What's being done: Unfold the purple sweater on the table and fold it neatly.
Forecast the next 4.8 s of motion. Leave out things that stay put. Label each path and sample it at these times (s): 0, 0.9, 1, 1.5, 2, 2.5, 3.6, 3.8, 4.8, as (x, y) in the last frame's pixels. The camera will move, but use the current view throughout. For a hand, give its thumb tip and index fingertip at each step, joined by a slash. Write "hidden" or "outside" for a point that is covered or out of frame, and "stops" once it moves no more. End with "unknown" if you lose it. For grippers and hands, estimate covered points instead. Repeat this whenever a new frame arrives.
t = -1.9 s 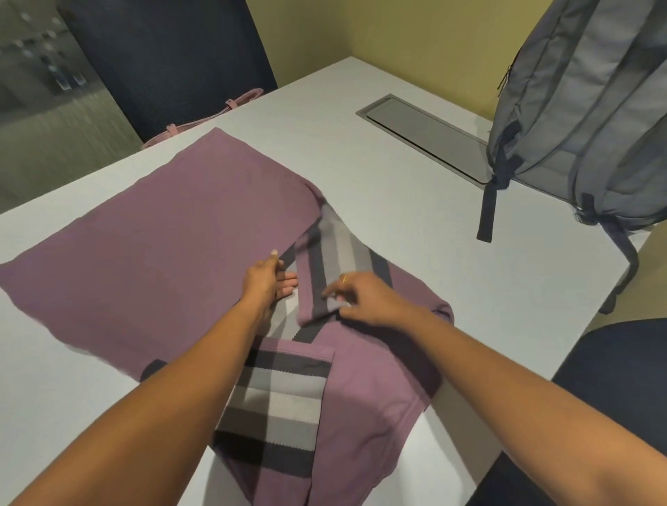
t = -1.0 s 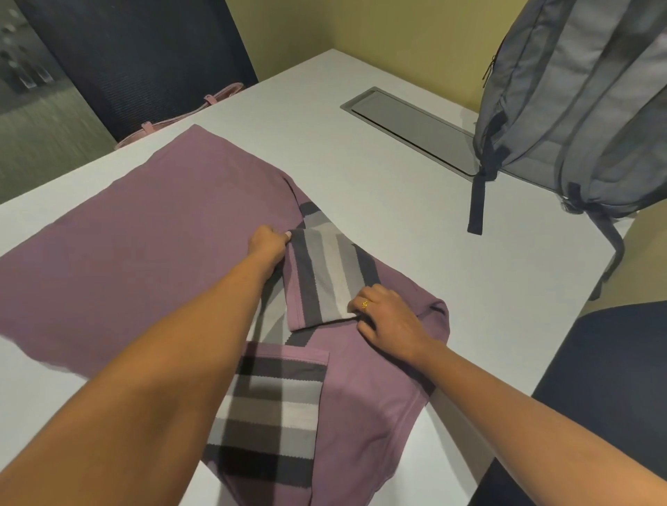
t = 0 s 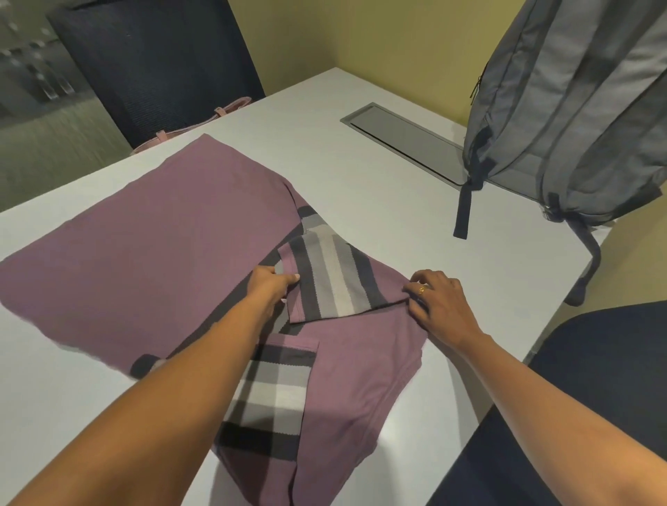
purple sweater with grey stripes: (229, 297) (245, 296) (245, 291) (242, 288) (244, 287) (245, 278) (239, 297) (241, 296) (248, 277)
left hand: (298, 274)/(280, 270) (91, 324)/(90, 320) (71, 321)/(62, 320) (40, 294)/(34, 301) (38, 260)/(28, 273) (85, 241)/(75, 239) (228, 343)/(216, 314) (240, 346)/(227, 311) (39, 272)/(27, 257)
right hand: (409, 297)/(406, 292) (189, 352)/(187, 343) (185, 353)/(189, 342) (174, 360)/(198, 349) (187, 351)/(203, 348) (190, 323)/(218, 329) (250, 340)/(270, 335) (268, 336)/(291, 332) (121, 294)/(134, 283)

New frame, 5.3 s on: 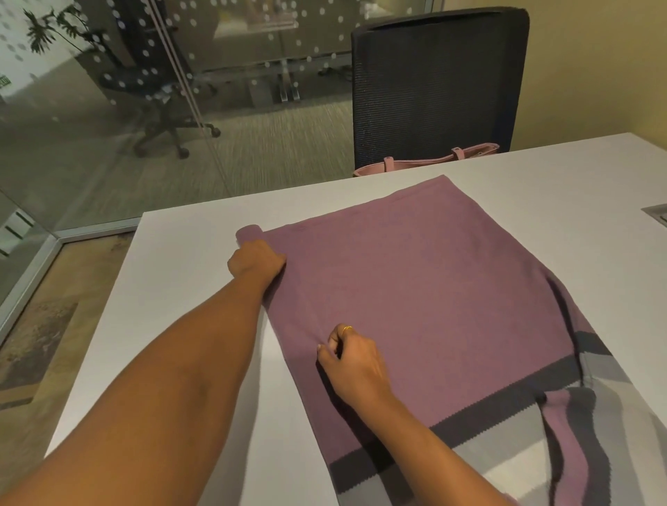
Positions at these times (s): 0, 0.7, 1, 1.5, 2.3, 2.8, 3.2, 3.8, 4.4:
purple sweater with grey stripes: (464, 386) (464, 391) (467, 396) (466, 396) (490, 468) (499, 482) (485, 448) (500, 465) (447, 382)
left hand: (277, 253)/(260, 255) (284, 249)/(286, 254) (279, 266)/(267, 259) (294, 280)/(289, 273) outside outside outside (546, 418)/(545, 435) (482, 286)/(485, 297)
right hand: (321, 340)/(332, 352) (332, 340)/(346, 335) (365, 406)/(390, 414) (378, 457)/(417, 456) outside outside outside outside (513, 314)/(515, 305)

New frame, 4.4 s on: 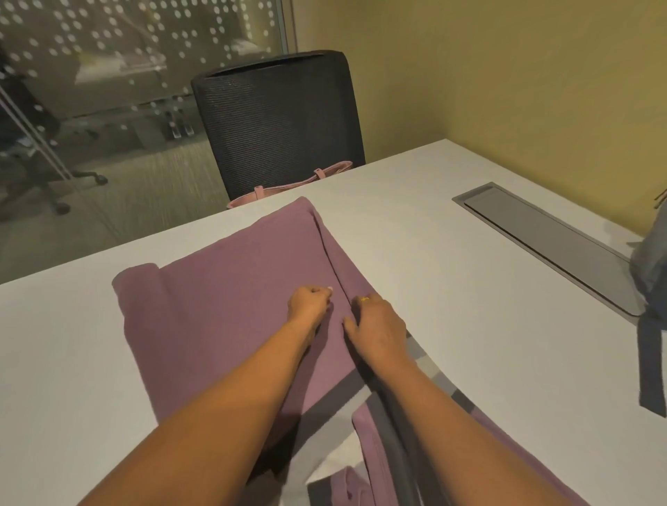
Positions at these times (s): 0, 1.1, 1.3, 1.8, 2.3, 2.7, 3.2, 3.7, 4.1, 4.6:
purple sweater with grey stripes: (307, 381) (292, 354) (291, 357) (295, 379) (314, 434) (319, 453) (316, 462) (313, 442) (314, 430) (313, 439)
left hand: (330, 288)/(328, 298) (258, 238)/(241, 217) (286, 250)/(270, 235) (335, 305)/(316, 279) (387, 423)/(362, 380) (374, 398)/(365, 417) outside (328, 459)/(324, 437) (327, 458)/(322, 466) (333, 484)/(334, 477)
right hand: (347, 307)/(352, 298) (328, 321)/(319, 316) (326, 323)/(317, 316) (373, 378)/(363, 375) outside/(397, 505) outside outside outside/(413, 505) (364, 430)/(354, 413) (369, 454)/(362, 412)

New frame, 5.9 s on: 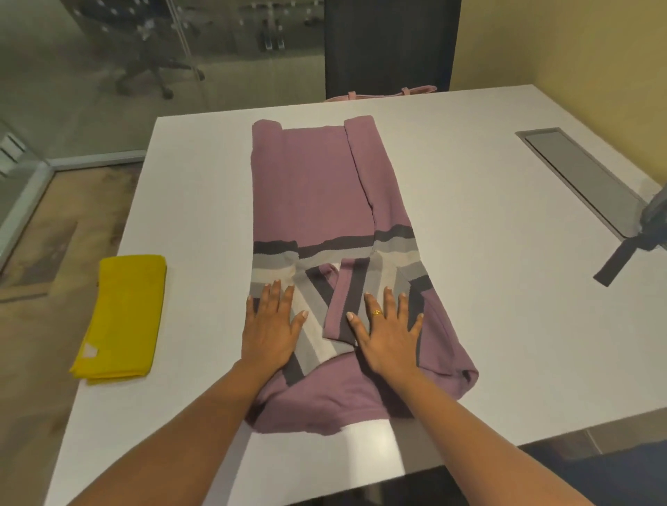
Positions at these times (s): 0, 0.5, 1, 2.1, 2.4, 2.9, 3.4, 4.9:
purple sweater with grey stripes: (336, 261) (331, 265) (334, 264) (337, 264) (336, 265) (338, 263) (339, 265) (322, 220)
left hand: (306, 305)/(287, 279) (338, 354)/(321, 307) (353, 334)/(359, 299) (304, 310)/(310, 312) (307, 297)/(312, 292) (342, 305)/(338, 271) (321, 285)/(312, 256) (275, 138)/(275, 151)
right hand: (348, 311)/(367, 289) (347, 318)/(339, 312) (408, 287)/(389, 288) (337, 330)/(329, 319) (351, 318)/(345, 315) (393, 338)/(395, 302) (397, 291)/(398, 293) (353, 146)/(355, 155)

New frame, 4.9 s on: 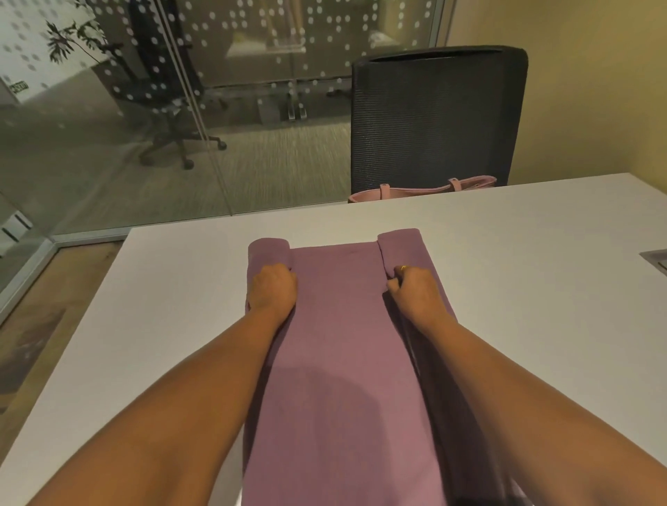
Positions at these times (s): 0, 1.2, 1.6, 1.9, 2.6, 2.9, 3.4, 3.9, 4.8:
purple sweater with grey stripes: (349, 407) (346, 385) (359, 400) (375, 449) outside outside outside outside outside
left hand: (281, 270)/(281, 284) (253, 255)/(244, 250) (246, 234)/(251, 247) (245, 304)/(239, 295) outside/(207, 471) outside/(219, 497) outside outside outside
right hand: (398, 281)/(400, 293) (412, 235)/(420, 228) (421, 232)/(422, 227) (468, 290)/(458, 300) (525, 464)/(525, 449) (547, 466)/(546, 464) outside/(540, 504) outside outside

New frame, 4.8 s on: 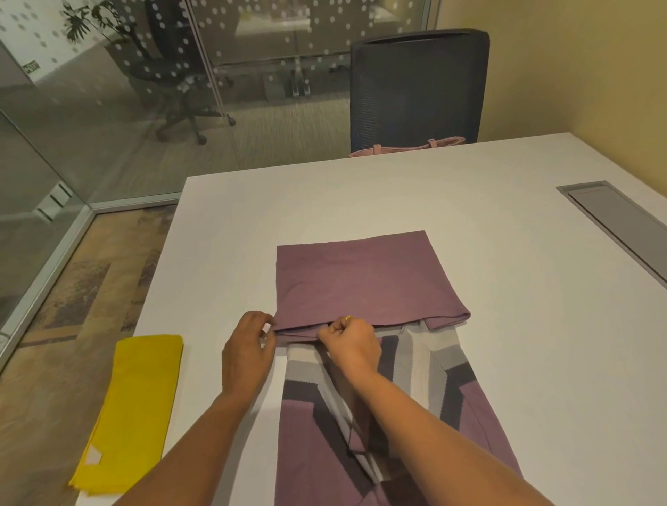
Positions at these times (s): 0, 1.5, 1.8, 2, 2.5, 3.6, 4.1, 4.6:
purple sweater with grey stripes: (373, 349) (379, 350) (378, 350) (376, 351) (378, 350) (380, 355) (380, 379) (375, 388)
left hand: (272, 330)/(273, 322) (405, 306)/(403, 313) (416, 300)/(414, 300) (415, 308)/(413, 308) (412, 316)/(414, 316) (401, 354)/(385, 310) (338, 416)/(317, 358) (325, 478)/(316, 442)
right hand: (326, 331)/(330, 339) (428, 329)/(433, 326) (420, 317)/(421, 315) (415, 327)/(412, 322) (448, 328)/(453, 326) (421, 342)/(416, 308) (459, 407)/(448, 362) (480, 497)/(478, 464)

